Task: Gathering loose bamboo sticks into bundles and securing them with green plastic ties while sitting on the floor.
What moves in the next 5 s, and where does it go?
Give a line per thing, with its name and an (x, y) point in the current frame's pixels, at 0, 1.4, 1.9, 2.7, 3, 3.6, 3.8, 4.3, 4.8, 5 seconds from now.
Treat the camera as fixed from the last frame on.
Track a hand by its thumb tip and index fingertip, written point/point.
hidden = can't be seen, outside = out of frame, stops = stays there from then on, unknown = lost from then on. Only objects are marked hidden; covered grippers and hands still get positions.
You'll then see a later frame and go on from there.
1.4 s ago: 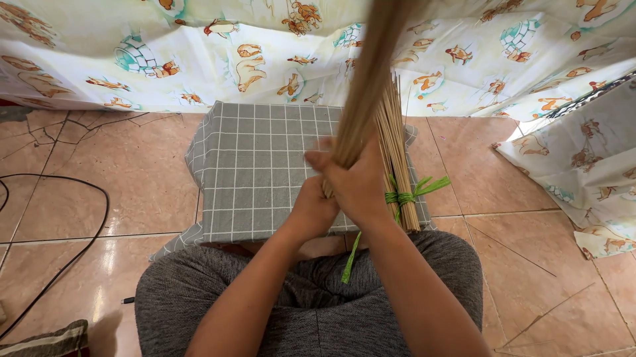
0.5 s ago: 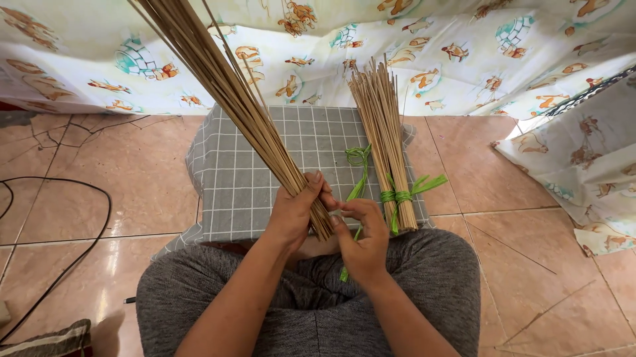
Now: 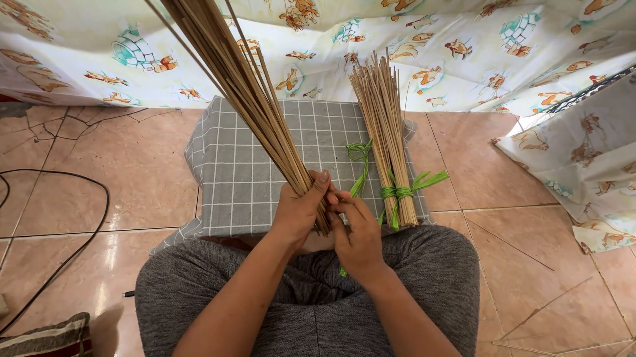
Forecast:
bundle of bamboo sticks: (260, 119) (273, 118) (277, 118) (254, 116) (240, 117) (276, 119) (316, 116) (374, 121) (373, 106) (377, 109)
left hand: (325, 170)/(331, 189) (329, 170)/(336, 190) (327, 171)/(334, 190) (308, 157)/(318, 177) (299, 153)/(312, 176) (328, 169)/(340, 190) (342, 176)/(344, 197) (331, 187)/(325, 204) (333, 186)/(328, 208) (343, 178)/(335, 205)
right hand: (333, 210)/(325, 209) (325, 212)/(326, 208) (328, 214)/(327, 211) (329, 218)/(326, 222) (363, 192)/(339, 196) (391, 190)/(343, 183) (345, 196)/(373, 136) (312, 159)/(323, 137) (309, 156)/(308, 148) (315, 152)/(313, 142)

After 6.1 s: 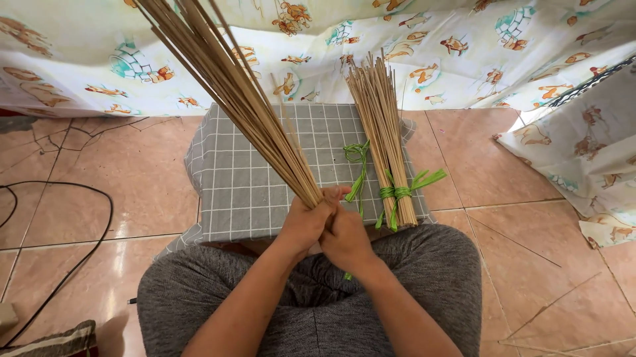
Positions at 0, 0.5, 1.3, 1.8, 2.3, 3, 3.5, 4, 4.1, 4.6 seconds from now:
bundle of bamboo sticks: (260, 129) (224, 207) (221, 215) (215, 216) (206, 223) (222, 228) (131, 209) (157, 256) (153, 255) (163, 249)
green plastic tie: (357, 184) (357, 184) (357, 184) (361, 198) (351, 173) (339, 204) (307, 202) (313, 215) (301, 203) (343, 265)
left hand: (340, 187)/(347, 190) (316, 221)/(327, 197) (286, 205)/(285, 211) (281, 199)/(280, 208) (318, 234)/(288, 205) (347, 234)/(341, 190) (284, 202)/(268, 194) (290, 242)/(281, 235) (277, 228)/(271, 228) (314, 260)/(302, 260)
right hand: (320, 221)/(321, 224) (341, 234)/(347, 227) (385, 203)/(368, 187) (365, 215)/(359, 214) (344, 189)/(337, 187) (340, 204)/(350, 194) (341, 254)/(334, 243) (315, 234)/(306, 232) (298, 251)/(296, 254) (349, 197)/(354, 190)

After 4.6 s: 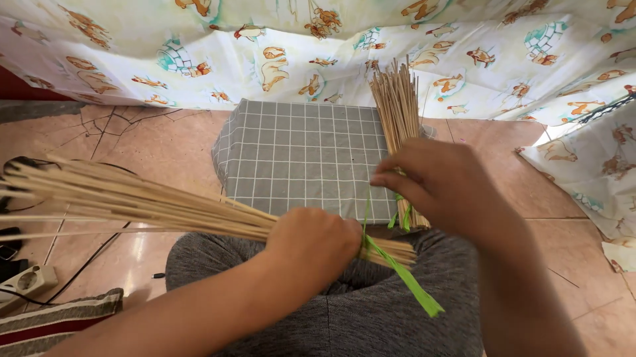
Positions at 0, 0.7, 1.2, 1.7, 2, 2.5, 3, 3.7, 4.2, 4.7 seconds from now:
bundle of bamboo sticks: (214, 214) (195, 220) (200, 216) (209, 228) (209, 225) (184, 215) (215, 234) (204, 234) (195, 241) (209, 247)
green plastic tie: (370, 243) (353, 220) (359, 236) (346, 217) (325, 179) (328, 209) (369, 263) (362, 254) (341, 220) (361, 254)
left hand: (341, 240)/(330, 240) (322, 213)/(316, 224) (331, 223)/(315, 231) (316, 220)/(306, 219) (301, 184)/(295, 188) (320, 214)/(296, 208) (341, 246)/(331, 248) (333, 239)/(337, 211) (315, 212)/(308, 219) (330, 250)/(322, 246)
right hand: (381, 182)/(384, 177) (405, 238)/(408, 226) (380, 197)/(426, 215) (353, 239)/(363, 277) (346, 258)/(338, 253) (385, 272)/(396, 264) (355, 188)/(368, 203) (378, 200)/(381, 195) (354, 283)/(362, 286) (365, 224)/(364, 229)

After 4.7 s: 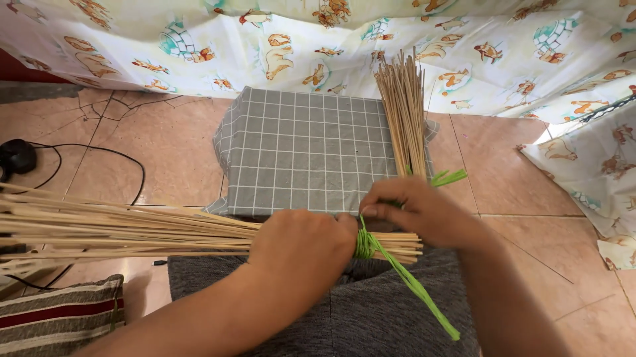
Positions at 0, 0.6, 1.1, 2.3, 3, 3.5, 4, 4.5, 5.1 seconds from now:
bundle of bamboo sticks: (209, 234) (187, 230) (192, 228) (187, 218) (296, 295) (314, 270) (320, 258) stops
green plastic tie: (365, 244) (333, 211) (351, 233) (347, 245) (362, 231) (367, 200) (351, 192) stops
left hand: (333, 239)/(325, 235) (308, 206)/(301, 214) (323, 220)/(316, 206) (322, 236)/(312, 234) (358, 221)/(368, 209) (356, 190)/(361, 179) (350, 184)/(343, 176) (354, 187)/(351, 185) (361, 185)/(358, 177)
right hand: (369, 213)/(368, 218) (369, 270)/(371, 257) (357, 180)/(392, 205) (382, 225)/(375, 217) (385, 251)/(384, 237) (371, 189)/(366, 185) (359, 182)/(362, 178) (359, 183)/(357, 177) (362, 183)/(362, 169)

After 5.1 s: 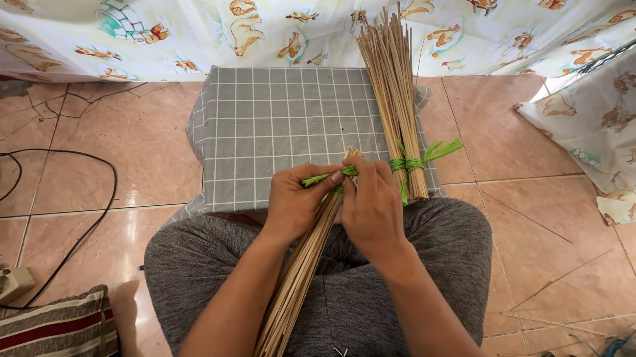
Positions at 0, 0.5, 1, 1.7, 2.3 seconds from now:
green plastic tie: (336, 178) (336, 186) (339, 186) (330, 184) (324, 186)
left hand: (345, 175)/(342, 166) (340, 187)/(336, 179) (333, 190)/(339, 182) (326, 186)/(335, 184) (307, 172)/(312, 172)
right hand: (346, 173)/(344, 157) (344, 183)/(342, 160) (345, 170)/(337, 172) (334, 201)/(333, 184) (355, 197)/(363, 211)

